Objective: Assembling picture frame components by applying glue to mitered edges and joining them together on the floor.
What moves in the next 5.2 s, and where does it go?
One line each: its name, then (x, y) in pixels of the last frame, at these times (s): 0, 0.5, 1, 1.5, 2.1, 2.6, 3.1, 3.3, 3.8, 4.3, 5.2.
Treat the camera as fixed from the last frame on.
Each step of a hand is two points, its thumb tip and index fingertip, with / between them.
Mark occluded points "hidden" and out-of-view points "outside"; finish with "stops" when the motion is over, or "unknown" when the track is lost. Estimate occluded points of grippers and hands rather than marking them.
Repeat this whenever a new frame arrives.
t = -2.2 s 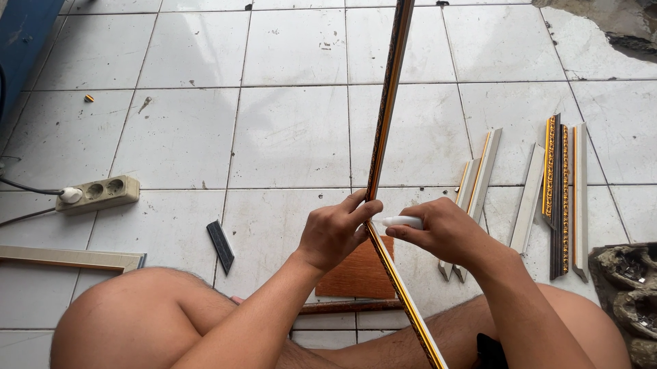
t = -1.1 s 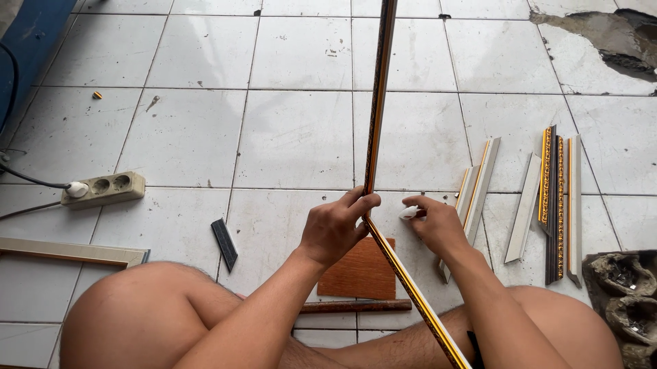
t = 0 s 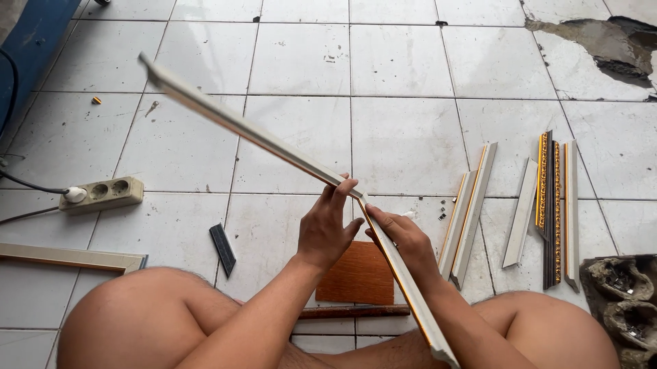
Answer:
L-shaped black and gold frame half: (287, 157) (277, 172) (350, 139) (352, 156) (367, 162) (385, 167) (378, 168) (374, 170) (367, 178) stops
small white glue bottle: (409, 215) hidden hidden hidden hidden hidden hidden hidden hidden (382, 229) (380, 228)
left hand: (357, 219)/(355, 179) (361, 215)/(356, 182) (361, 219)/(365, 183) (375, 226)/(363, 181) (374, 220)/(374, 190) (379, 220)/(387, 198) (373, 209)/(371, 191) (343, 193)/(344, 190) (321, 200)/(320, 205) (331, 204)/(321, 208) (332, 204)/(322, 207)
right hand: (367, 232)/(366, 203) (365, 231)/(365, 203) (373, 221)/(368, 205) (402, 206)/(390, 214) (425, 196)/(413, 210) (400, 199)/(394, 197) (368, 218)/(367, 190) (376, 217)/(369, 186) (398, 220)/(397, 212) (374, 237)/(379, 237) (371, 234)/(375, 235)

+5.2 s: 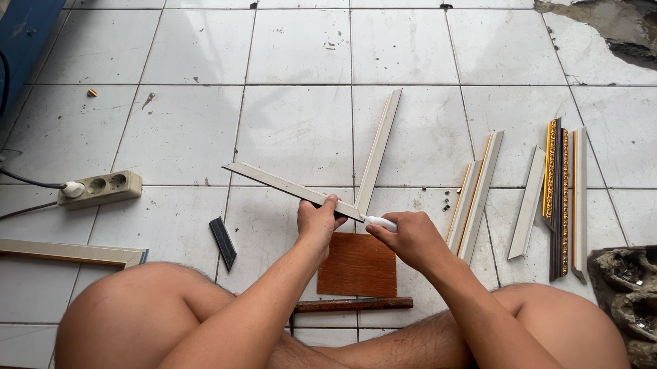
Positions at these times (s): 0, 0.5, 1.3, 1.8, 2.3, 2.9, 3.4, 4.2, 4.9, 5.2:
L-shaped black and gold frame half: (371, 172) (371, 172) (370, 173) (372, 169) (376, 164) (418, 161) (425, 164) (375, 166) (301, 179) (309, 181)
small white glue bottle: (382, 222) (383, 224) (382, 224) (418, 211) (421, 220) stops
left hand: (333, 199)/(322, 201) (332, 199)/(322, 202) (332, 199)/(321, 203) (326, 198)/(316, 203) (327, 192)/(319, 195) (354, 187)/(348, 187) (360, 190)/(353, 191) (380, 195)/(358, 184) (350, 190)/(344, 181) (347, 199)/(322, 194)
right hand: (373, 229)/(377, 229) (373, 230)/(378, 233) (373, 229)/(378, 233) (412, 218)/(413, 206) (443, 212)/(443, 188) (389, 209)/(389, 236) (390, 200)/(397, 242) (369, 221)/(380, 199) (376, 213)/(369, 219) (376, 212)/(374, 218)

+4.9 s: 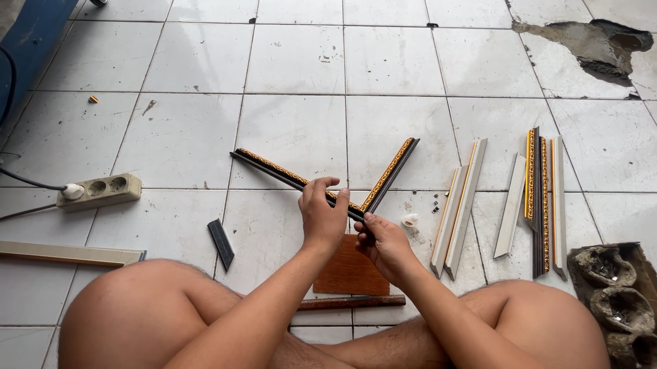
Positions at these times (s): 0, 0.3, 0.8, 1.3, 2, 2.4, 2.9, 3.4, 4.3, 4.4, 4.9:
L-shaped black and gold frame half: (298, 181) (305, 184) (307, 179) (309, 176) (310, 174) (310, 174) (310, 174) (310, 174) (306, 175) stops
left hand: (344, 190)/(339, 183) (341, 201)/(317, 196) (340, 228)/(336, 203) (348, 240)/(358, 213) (341, 228)/(338, 234) (342, 239)/(338, 237) (348, 240)/(340, 243) (361, 242)/(351, 214) (337, 206)/(335, 194) (340, 212)/(336, 204) (362, 211)/(350, 239)
right hand: (368, 214)/(361, 220) (368, 214)/(367, 219) (363, 228)/(360, 213) (362, 225)/(360, 211) (365, 229)/(365, 214) (371, 222)/(361, 239) (371, 257)/(378, 272) (369, 265)/(378, 275) (387, 241)/(391, 249) (423, 221)/(425, 226) (461, 224)/(474, 231)

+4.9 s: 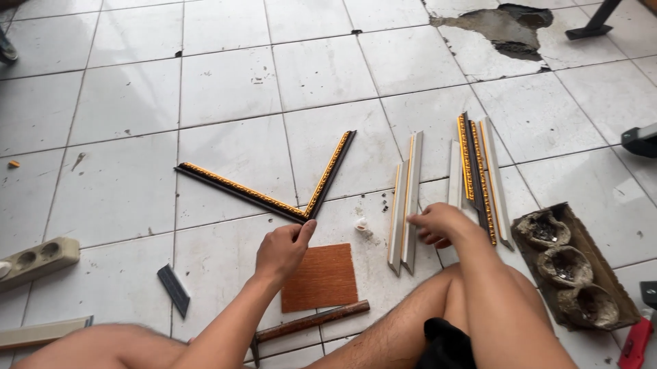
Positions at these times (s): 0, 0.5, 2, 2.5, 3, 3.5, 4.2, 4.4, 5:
long black and gold molding strip: (413, 200) (425, 191) (223, 218) (232, 219) (233, 211) (235, 216) stops
short black and gold molding strip: (397, 216) (397, 216) (397, 216) (397, 216) (397, 216) (387, 218) (399, 181) (325, 197) (273, 235)
left hand: (310, 224)/(305, 254) (319, 234)/(318, 261) (266, 223)/(245, 226) (274, 229)/(269, 238) (293, 246)/(290, 232) (289, 248)/(287, 248) (298, 246)/(296, 252) (312, 230)/(317, 229) (285, 250)/(268, 231)
right hand: (411, 216)/(426, 220) (412, 217)/(431, 219) (300, 264)/(313, 241) (304, 241)/(302, 232) (310, 250)/(319, 259) (389, 203)/(396, 215) (389, 202)/(380, 212) (329, 229)/(331, 251) (319, 252)/(324, 239)

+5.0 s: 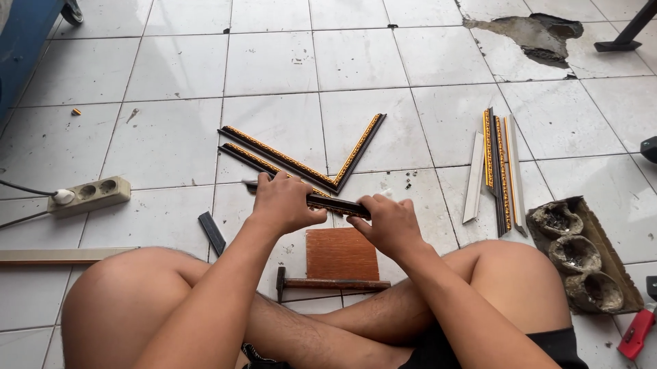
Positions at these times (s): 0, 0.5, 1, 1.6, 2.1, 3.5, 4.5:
short black and gold molding strip: (311, 200) (362, 178) (354, 175) (362, 175) (361, 171) stops
left hand: (324, 212)/(307, 195) (324, 231)/(328, 198) (325, 218)/(326, 205) (328, 218)/(328, 205) (329, 218)/(328, 204) (327, 214)/(330, 199) (329, 217)/(332, 205)
right hand: (354, 218)/(359, 207) (358, 205)/(357, 206) (354, 193)/(361, 212) (350, 209)/(355, 228) (350, 207)/(349, 223) (350, 205)/(337, 194) (352, 204)/(353, 215)

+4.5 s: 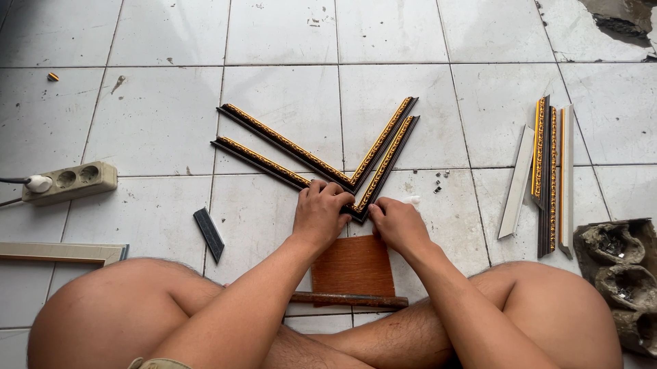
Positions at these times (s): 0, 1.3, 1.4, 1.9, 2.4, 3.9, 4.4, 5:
small white glue bottle: (413, 202) (413, 202) (413, 202) (413, 202) (413, 202) (378, 237) stops
left hand: (345, 218)/(350, 204) (348, 216)/(353, 201) (348, 215)/(356, 199) (351, 208)/(368, 212) stops
right hand: (374, 208)/(374, 219) (369, 213)/(369, 225) (369, 214)/(371, 225) (370, 226)/(366, 235) (449, 229)/(449, 229) (382, 246)/(388, 240) stops

